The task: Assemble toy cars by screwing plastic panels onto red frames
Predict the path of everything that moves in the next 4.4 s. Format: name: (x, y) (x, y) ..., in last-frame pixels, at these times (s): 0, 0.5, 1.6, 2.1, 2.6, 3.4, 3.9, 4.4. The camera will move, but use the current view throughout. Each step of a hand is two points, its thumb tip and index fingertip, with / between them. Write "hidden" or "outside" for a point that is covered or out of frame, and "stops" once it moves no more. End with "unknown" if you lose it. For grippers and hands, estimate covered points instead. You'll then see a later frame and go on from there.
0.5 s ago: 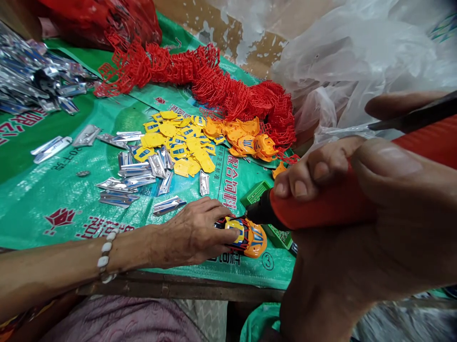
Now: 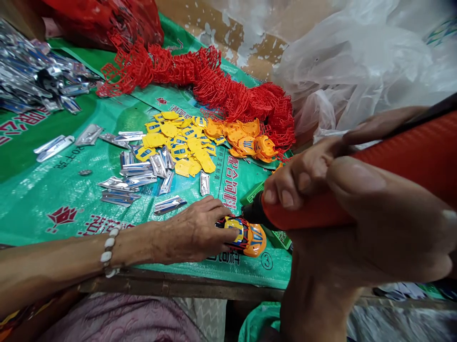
orange electric screwdriver: hidden outside outside (429, 203) (369, 227) (369, 230) (393, 221) (445, 70)
orange and yellow toy car: (239, 236) (238, 233) (239, 233) (238, 234) (236, 235) (237, 236) (236, 237) (228, 202)
left hand: (228, 242)/(234, 238) (228, 241)/(233, 238) (223, 239)/(236, 236) (231, 243)/(234, 234) (232, 250)/(230, 233) (233, 247)/(237, 239) (229, 248)/(232, 234) (224, 207)/(221, 178)

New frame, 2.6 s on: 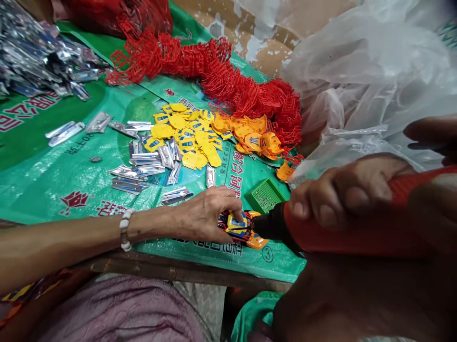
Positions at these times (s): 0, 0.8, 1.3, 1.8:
orange electric screwdriver: (386, 217) (384, 220) (408, 212) outside
orange and yellow toy car: (241, 227) (241, 228) (241, 229) (235, 195)
left hand: (236, 241)/(236, 225) (237, 239)/(242, 231) (233, 240)/(237, 226) (232, 199)/(229, 171)

